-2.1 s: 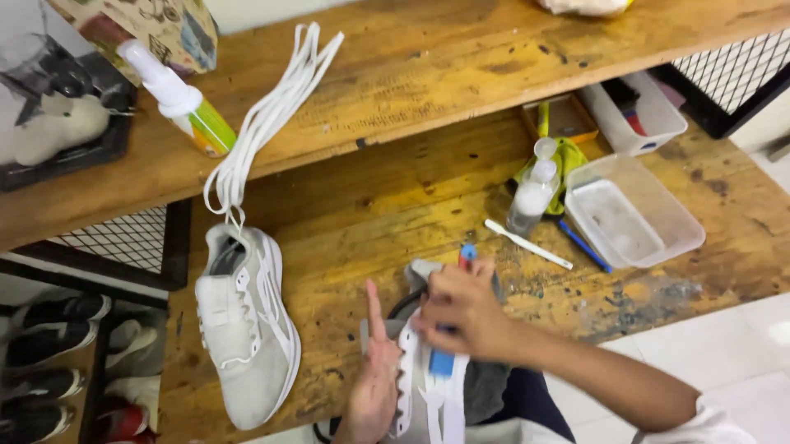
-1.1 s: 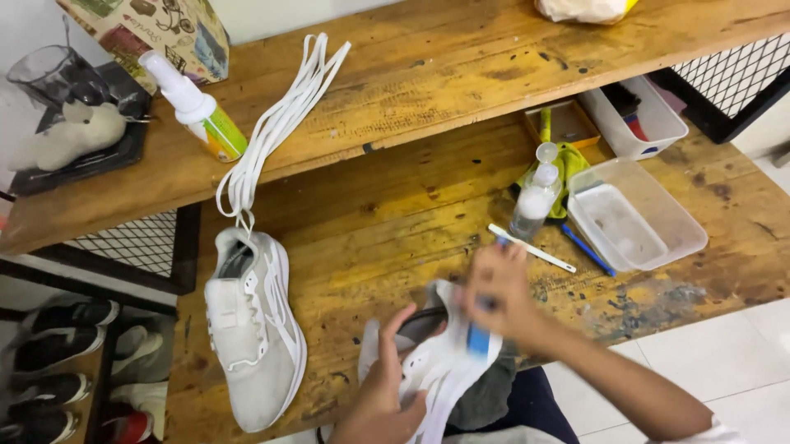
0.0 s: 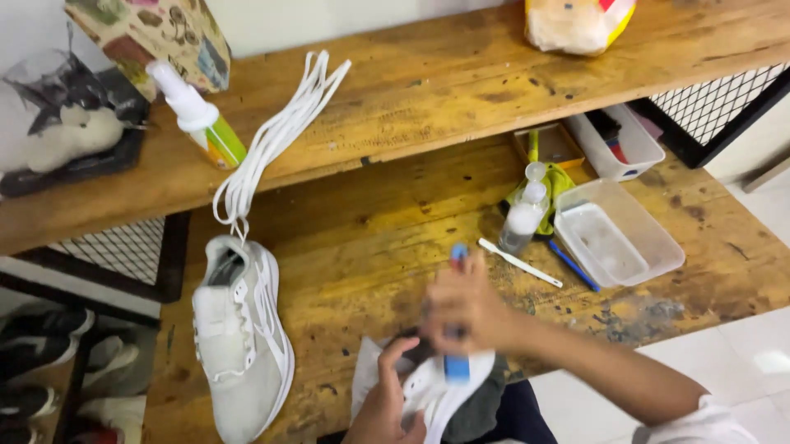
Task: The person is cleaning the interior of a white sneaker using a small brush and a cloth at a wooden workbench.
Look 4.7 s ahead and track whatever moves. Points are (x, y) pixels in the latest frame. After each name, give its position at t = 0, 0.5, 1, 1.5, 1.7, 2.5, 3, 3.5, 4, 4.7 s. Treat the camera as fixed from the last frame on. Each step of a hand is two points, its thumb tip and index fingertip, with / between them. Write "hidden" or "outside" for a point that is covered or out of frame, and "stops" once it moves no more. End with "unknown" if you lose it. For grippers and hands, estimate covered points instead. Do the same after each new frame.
white sneaker: (422, 395) (427, 384) (435, 393) (443, 400) (436, 398) (422, 405) (426, 406) (430, 399) (431, 397) (432, 386)
blue and red scrub brush: (457, 314) (446, 301) (452, 302) (470, 295) (473, 303) (485, 347) (491, 348) (483, 323) (461, 287) (451, 300)
left hand: (419, 403)/(415, 336) (423, 405)/(409, 340) (420, 417)/(405, 358) (419, 429)/(418, 382) (414, 429)/(413, 376) (418, 418)/(411, 375) (413, 423)/(407, 374) (409, 428)/(405, 371) (410, 421)/(400, 368) (408, 398)/(396, 367)
right hand: (426, 308)/(451, 318) (421, 292)/(433, 304) (419, 288)/(439, 303) (435, 287)/(469, 300) (439, 301)/(466, 318) (453, 330)/(470, 346) (467, 321)/(483, 342) (451, 308)/(467, 329) (423, 294)/(440, 310) (418, 288)/(441, 306)

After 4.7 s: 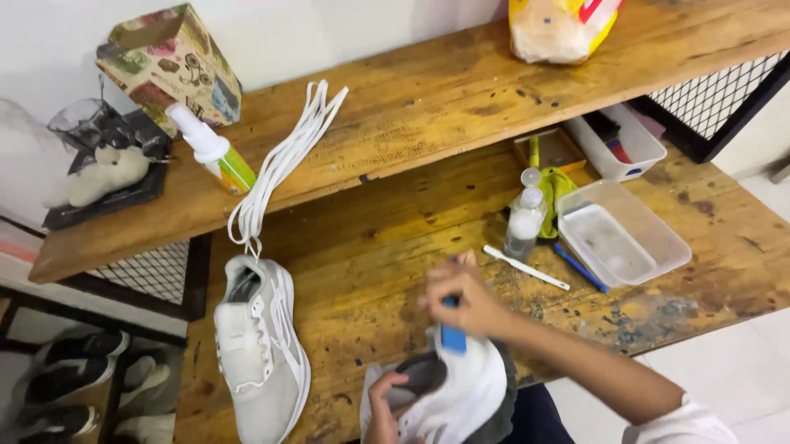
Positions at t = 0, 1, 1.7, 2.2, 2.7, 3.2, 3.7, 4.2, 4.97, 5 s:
white sneaker: (442, 395) (435, 399) (416, 399) (424, 403) (429, 399) (427, 397) (425, 400) (392, 340) (385, 358) (383, 358)
blue and red scrub brush: (453, 308) (494, 302) (465, 362) (467, 319) (463, 297) (462, 299) (537, 285) (567, 288) (573, 303) (573, 303)
gray cloth: (500, 401) (500, 401) (500, 401) (500, 401) (500, 401) (500, 401) (500, 401) (500, 401) (491, 356) (487, 356)
left hand: (418, 407)/(405, 377) (419, 425)/(405, 378) (407, 424)/(394, 375) (413, 422)/(402, 383) (415, 425)/(399, 381) (408, 425)/(394, 376) (392, 427)/(386, 376) (393, 372)/(393, 342) (411, 385)/(426, 350) (412, 384)/(427, 349)
right hand: (421, 298)/(444, 314) (469, 291)/(482, 313) (449, 346)/(450, 359) (438, 315)/(446, 332) (438, 304)/(442, 320) (435, 313)/(440, 324) (510, 266)/(526, 271) (547, 305)/(557, 289) (508, 319)/(504, 312) (488, 321)/(491, 302)

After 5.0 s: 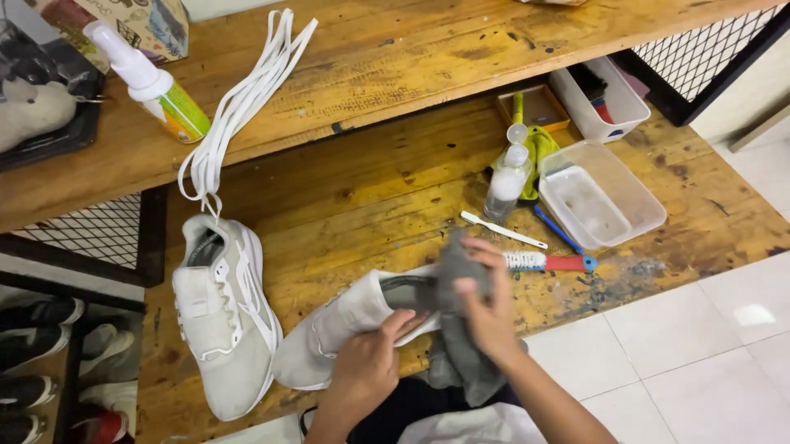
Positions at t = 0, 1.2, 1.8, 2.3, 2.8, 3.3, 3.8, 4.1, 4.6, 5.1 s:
white sneaker: (358, 321) (371, 319) (367, 324) (363, 327) (367, 334) (373, 324) (393, 302) (399, 300) stops
gray cloth: (467, 318) (506, 329) (453, 360) (442, 354) (502, 302) (455, 317) stops
clear flip-cap bottle: (507, 183) (507, 183) (507, 183) (507, 183) (507, 183) (507, 183) (507, 183) (506, 182) (437, 247) (425, 250)
left hand: (388, 346)/(403, 311) (405, 356)/(399, 306) (348, 361)/(377, 271) (411, 348)/(384, 271) (348, 350)/(298, 265) (291, 303)/(286, 276) (330, 260)/(333, 229) (337, 250)/(343, 219) (319, 246)/(343, 218) (329, 247)/(351, 222)
right hand: (467, 282)/(470, 263) (522, 316)/(517, 298) (376, 375)/(384, 336) (456, 368)/(431, 338) (534, 242)/(535, 223) (414, 203)/(422, 168) (529, 258)/(525, 234) (494, 196)/(532, 154) (440, 253)/(419, 232) (429, 258)/(395, 253)

